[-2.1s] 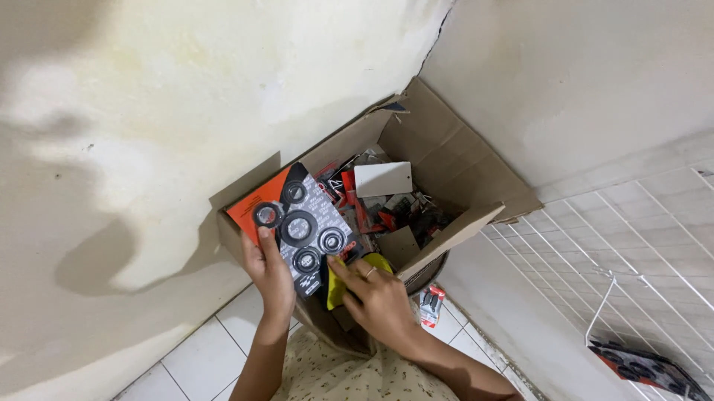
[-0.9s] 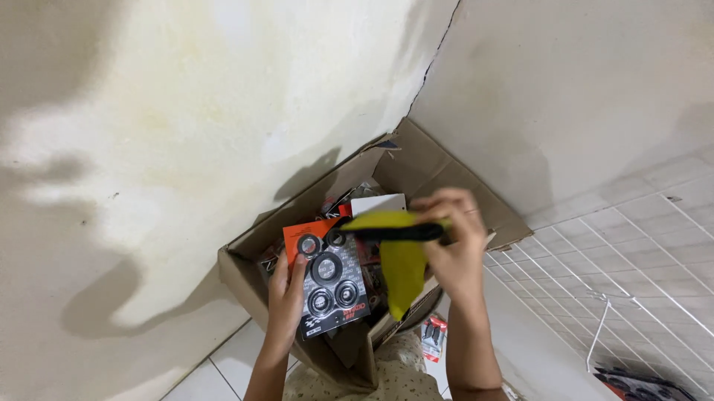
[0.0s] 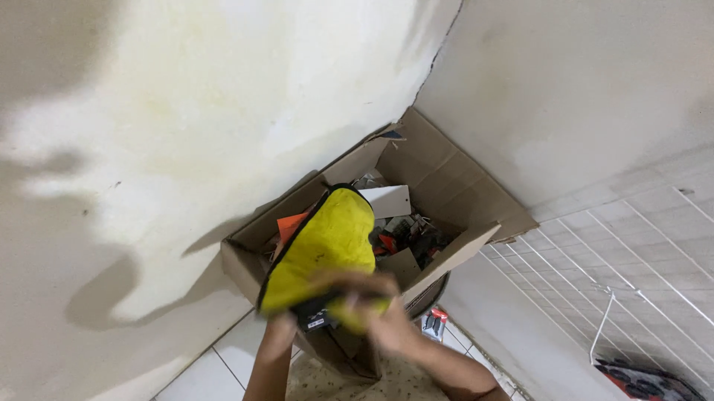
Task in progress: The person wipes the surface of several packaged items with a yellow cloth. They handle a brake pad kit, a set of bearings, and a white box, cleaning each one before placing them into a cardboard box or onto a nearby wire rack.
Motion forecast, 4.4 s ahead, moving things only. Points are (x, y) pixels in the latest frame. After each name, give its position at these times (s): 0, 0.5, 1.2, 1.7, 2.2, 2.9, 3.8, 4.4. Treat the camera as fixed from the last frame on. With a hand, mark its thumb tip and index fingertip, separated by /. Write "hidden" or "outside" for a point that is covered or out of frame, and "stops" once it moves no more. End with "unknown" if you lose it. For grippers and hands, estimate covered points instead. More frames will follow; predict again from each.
orange and black bearing pack with white back: (297, 232) (325, 304) (327, 293) (315, 304) (325, 280) (336, 297) (310, 259) (316, 253)
yellow and black cloth: (326, 252) (353, 250) (350, 252) (335, 265) (345, 249) (343, 265) (336, 316) (328, 293)
left hand: (294, 271)/(297, 261) (296, 264)/(302, 248) (317, 260)/(316, 244) (299, 257)/(310, 245) (308, 260)/(313, 249) (320, 279)/(311, 249) (280, 266)/(274, 246) (291, 268)/(286, 249)
right hand: (348, 300)/(330, 290) (386, 247)/(376, 239) (373, 272)/(370, 230) (331, 300)/(343, 252) (344, 272)/(360, 221) (345, 269)/(340, 244) (344, 331)/(326, 298) (342, 309)/(315, 263)

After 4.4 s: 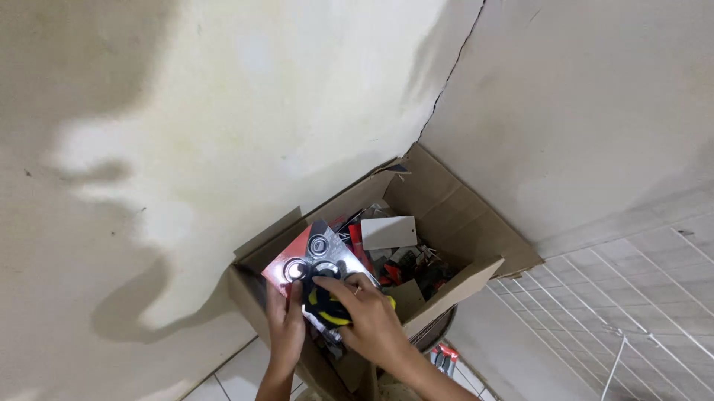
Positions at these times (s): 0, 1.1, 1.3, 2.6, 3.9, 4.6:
orange and black bearing pack with white back: (321, 267) (325, 297) (316, 285) (317, 267) (327, 281) (335, 298)
yellow and black cloth: (331, 305) (347, 293) (354, 302) (344, 322) (371, 306) (373, 280)
left hand: (296, 283)/(292, 264) (307, 286)/(308, 276) (293, 283)/(292, 270) (282, 280)/(279, 265) (295, 278)/(293, 261) (307, 282)/(300, 263)
right hand: (345, 321)/(319, 276) (352, 308)/(344, 265) (357, 318)/(353, 277) (359, 337)/(334, 304) (372, 318)/(362, 290) (370, 285)/(370, 256)

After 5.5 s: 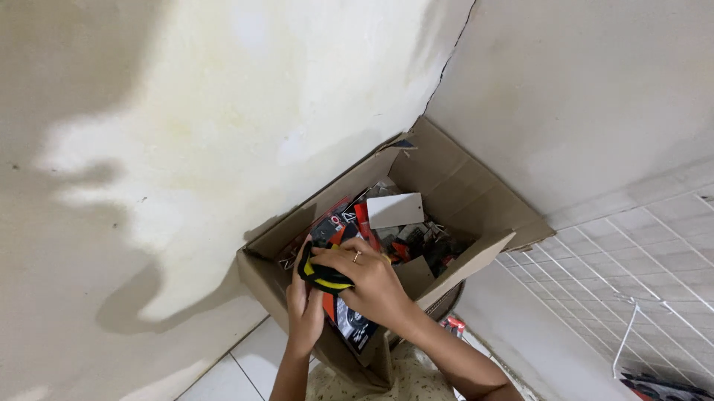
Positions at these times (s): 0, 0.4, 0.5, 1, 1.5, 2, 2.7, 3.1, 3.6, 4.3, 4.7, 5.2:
orange and black bearing pack with white back: (340, 303) (337, 296) (330, 289) (323, 274) (325, 274) (321, 257) (313, 258) (333, 269) (338, 276) (324, 276) (335, 277) (329, 270)
yellow and black cloth: (325, 272) (345, 269) (345, 274) (350, 291) (346, 297) (328, 306) (370, 288) (373, 266) (373, 256) (368, 265) (360, 273) (344, 276)
left hand: (320, 276)/(309, 245) (307, 269)/(307, 245) (302, 267)/(303, 243) (282, 267)/(282, 246) (286, 268)/(286, 247) (277, 268)/(272, 249) (265, 270)/(257, 251) (296, 270)/(295, 249) (300, 276)/(301, 255) (280, 282)/(276, 260) (307, 274)/(308, 252) (303, 273)/(301, 250)
right hand: (341, 282)/(319, 254) (346, 287)/(340, 243) (348, 294)/(340, 248) (353, 308)/(346, 267) (353, 305)/(338, 277) (345, 319)/(324, 281) (366, 299)/(360, 269) (370, 273)/(378, 248) (367, 259)/(376, 239) (365, 275)/(363, 251) (360, 284)/(356, 256) (348, 292)/(341, 256)

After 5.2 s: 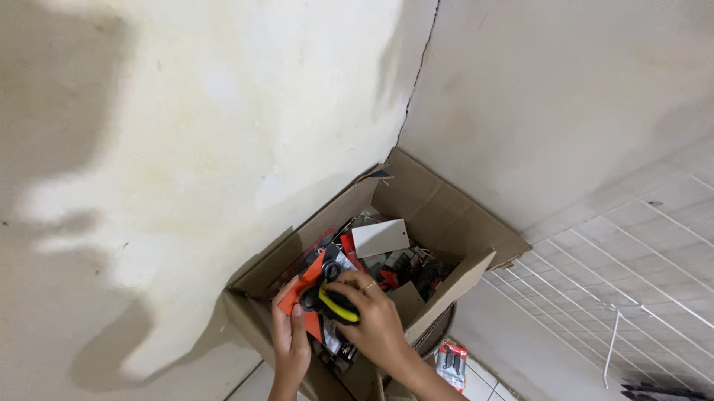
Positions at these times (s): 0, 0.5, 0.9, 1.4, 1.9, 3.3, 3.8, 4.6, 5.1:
orange and black bearing pack with white back: (322, 299) (312, 294) (316, 296) (278, 314) (270, 310) (294, 294) (304, 301) (330, 344) (315, 314)
yellow and black cloth: (336, 304) (350, 324) (377, 304) (354, 362) (340, 318) (310, 361) (326, 313) (322, 305) (335, 285)
left hand: (296, 303)/(294, 280) (269, 306)/(262, 285) (272, 302)/(260, 282) (278, 337)/(245, 279) (235, 339)/(252, 263) (247, 314)/(290, 264) (268, 319)/(298, 286) (307, 310)/(332, 297) (287, 323)/(310, 303)
right hand: (341, 319)/(332, 284) (353, 336)/(346, 306) (375, 310)/(364, 285) (350, 362)/(338, 337) (330, 332)/(329, 300) (300, 367)/(296, 334) (313, 322)/(312, 292) (309, 306)/(303, 282) (321, 284)/(319, 265)

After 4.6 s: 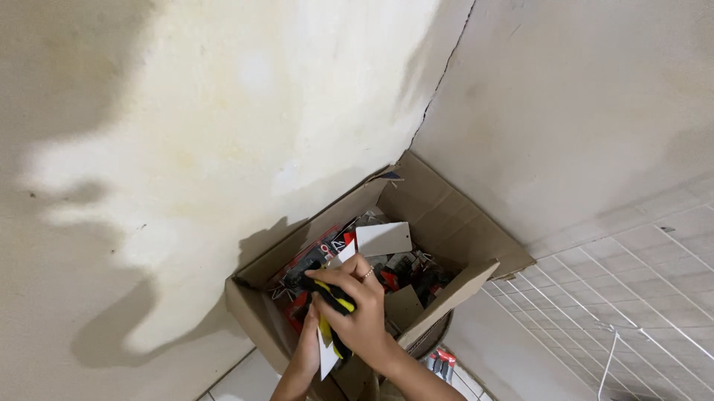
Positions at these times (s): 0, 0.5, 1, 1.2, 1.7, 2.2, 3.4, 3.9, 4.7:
orange and black bearing pack with white back: (328, 340) (315, 308) (319, 312) (315, 309) (296, 304) (335, 321) (307, 290) (311, 311) (312, 309)
yellow and black cloth: (331, 299) (343, 279) (354, 268) (354, 278) (351, 301) (366, 282) (323, 325) (321, 277) (322, 258)
left hand: (307, 304)/(333, 293) (286, 315)/(310, 297) (290, 329)/(309, 309) (284, 323)/(304, 303) (262, 320)/(286, 289) (317, 306)/(338, 297) (266, 309)/(299, 290) (290, 305)/(309, 286) (284, 299)/(300, 282)
right hand: (317, 299)/(314, 274) (329, 278)/(328, 259) (342, 260)/(341, 243) (344, 272)/(343, 252) (342, 299)/(340, 278) (354, 278)/(355, 260) (310, 325)/(311, 304) (308, 277)/(308, 252) (308, 262)/(310, 233)

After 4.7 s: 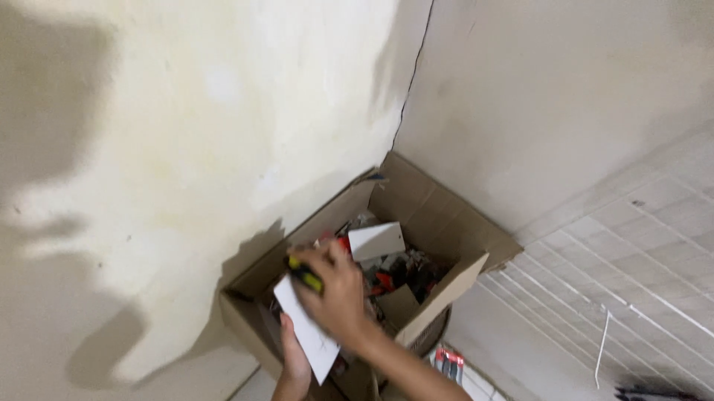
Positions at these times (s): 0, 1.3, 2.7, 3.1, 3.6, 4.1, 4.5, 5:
orange and black bearing pack with white back: (309, 323) (297, 322) (273, 291) (307, 308) (291, 307) (308, 320) (327, 326) (301, 314)
yellow and black cloth: (305, 275) (290, 285) (292, 339) (342, 283) (319, 340) (330, 310) (336, 284) (316, 315)
left hand: (280, 316)/(296, 297) (266, 324)/(288, 301) (233, 316)/(265, 267) (268, 311)/(290, 290) (245, 309)/(291, 275) (281, 329)/(304, 311) (296, 315)/(325, 298) (270, 324)/(300, 299)
right hand: (291, 281)/(291, 251) (277, 298)/(274, 275) (283, 345)/(281, 321) (333, 288)/(334, 265) (312, 347)/(314, 322) (318, 318)/(320, 297) (316, 292)/(318, 277) (302, 324)/(304, 307)

